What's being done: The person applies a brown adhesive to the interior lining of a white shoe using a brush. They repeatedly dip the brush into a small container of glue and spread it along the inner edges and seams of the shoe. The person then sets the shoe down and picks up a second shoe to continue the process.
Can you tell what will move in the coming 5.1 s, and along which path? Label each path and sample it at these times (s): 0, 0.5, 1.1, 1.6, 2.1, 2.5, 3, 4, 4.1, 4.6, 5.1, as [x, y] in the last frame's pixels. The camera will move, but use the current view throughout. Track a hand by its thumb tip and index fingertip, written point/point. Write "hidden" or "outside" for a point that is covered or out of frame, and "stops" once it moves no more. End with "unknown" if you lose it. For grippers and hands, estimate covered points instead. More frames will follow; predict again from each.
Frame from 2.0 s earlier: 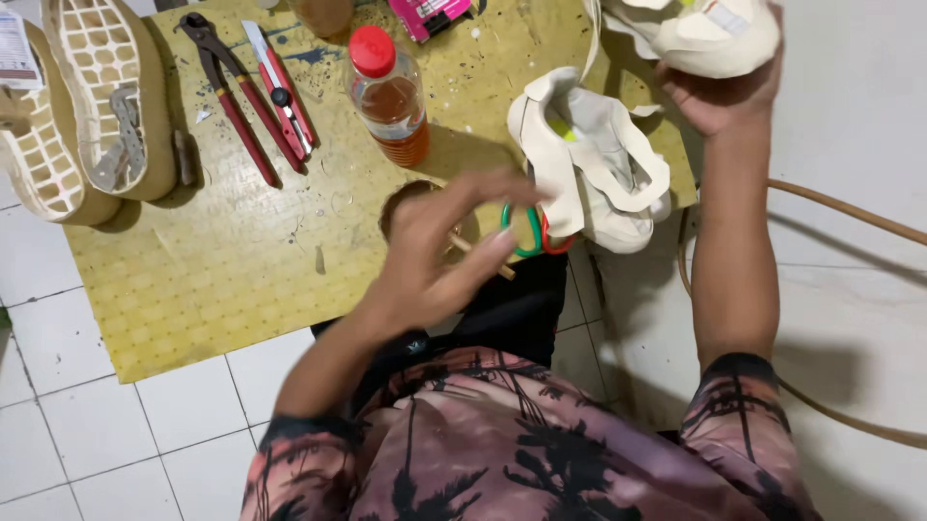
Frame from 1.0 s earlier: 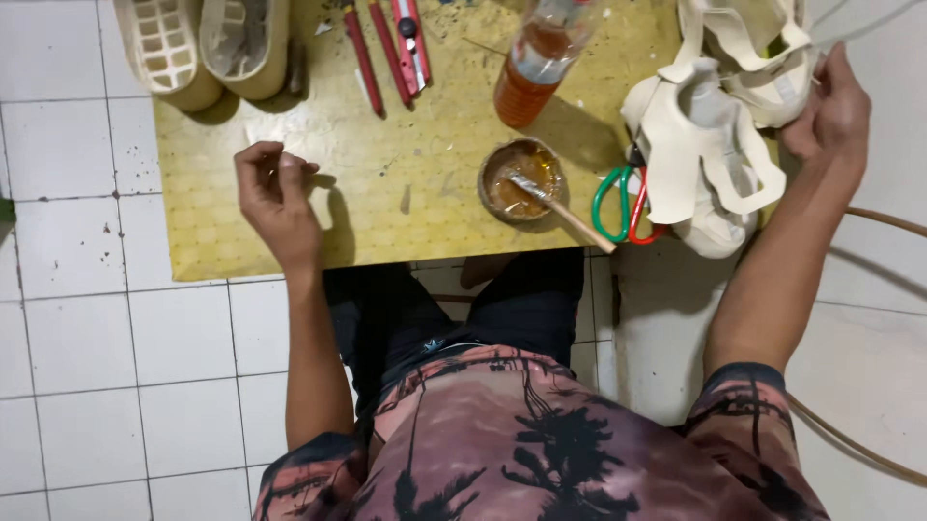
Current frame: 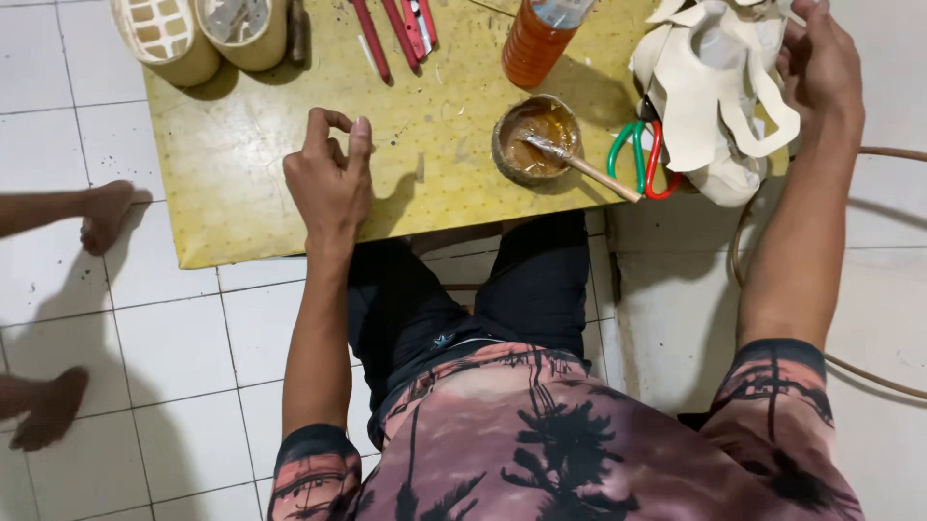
white shoe upper with lime green insole: [713, 98] [713, 98] [712, 109] [748, 117] [776, 92] [620, 63] stops
pale yellow foam pad: hidden hidden hidden hidden [738, 80] [738, 80] [712, 93] [507, 210] [478, 212] [346, 124] [386, 88]
left hand: [364, 126]/[353, 146] [359, 122]/[349, 144] [363, 119]/[352, 131] [367, 119]/[359, 134] [368, 121]/[359, 135] [369, 121]/[359, 137] [369, 125]/[361, 139] [489, 273]/[456, 192] [446, 246]/[429, 218] [313, 161]/[281, 125] [344, 155]/[313, 132]
right hand: outside [811, 166]/[860, 143] [755, 185]/[771, 167] [780, 197]/[794, 175] [817, 131]/[851, 100] [658, 116]/[663, 96] [698, 109]/[749, 69] [525, 260]/[531, 238] [523, 264]/[517, 230] unknown

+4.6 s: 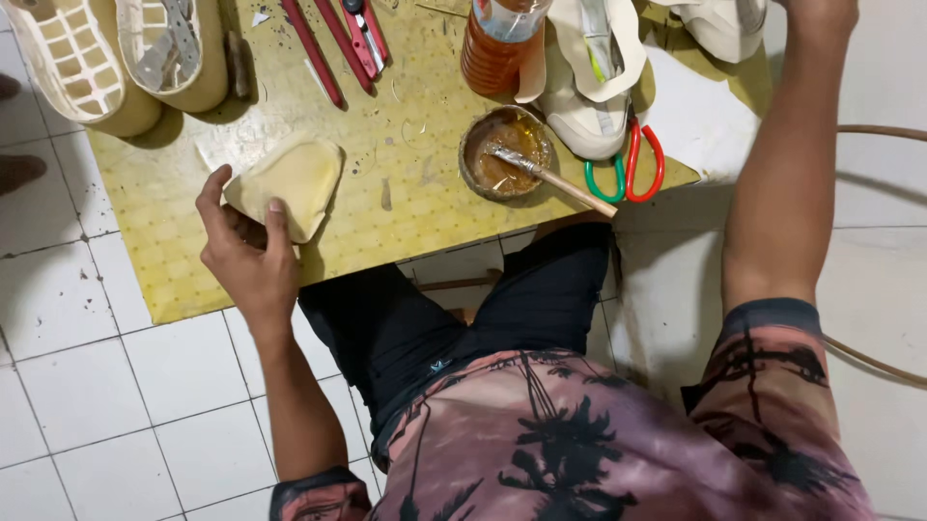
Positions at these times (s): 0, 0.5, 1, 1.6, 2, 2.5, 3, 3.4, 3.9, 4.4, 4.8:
white shoe upper with lime green insole: [587, 67] [587, 67] [587, 67] [587, 67] [634, 50] [750, 74] [545, 153] [477, 213] [449, 216] [437, 208] [452, 210]
pale yellow foam pad: [287, 188] [314, 147] stops
pale yellow foam pad with brownish tip: hidden [837, 10] [263, 202] [260, 173] stops
left hand: [268, 213]/[226, 183] [299, 205]/[262, 186] [277, 218]/[209, 194] [268, 201]/[203, 186] [272, 211]/[208, 191] [273, 217]/[208, 200] [507, 334]/[461, 264] [477, 308]/[494, 248] [447, 304]/[483, 256] [485, 307]/[482, 289] [479, 279]/[463, 243]

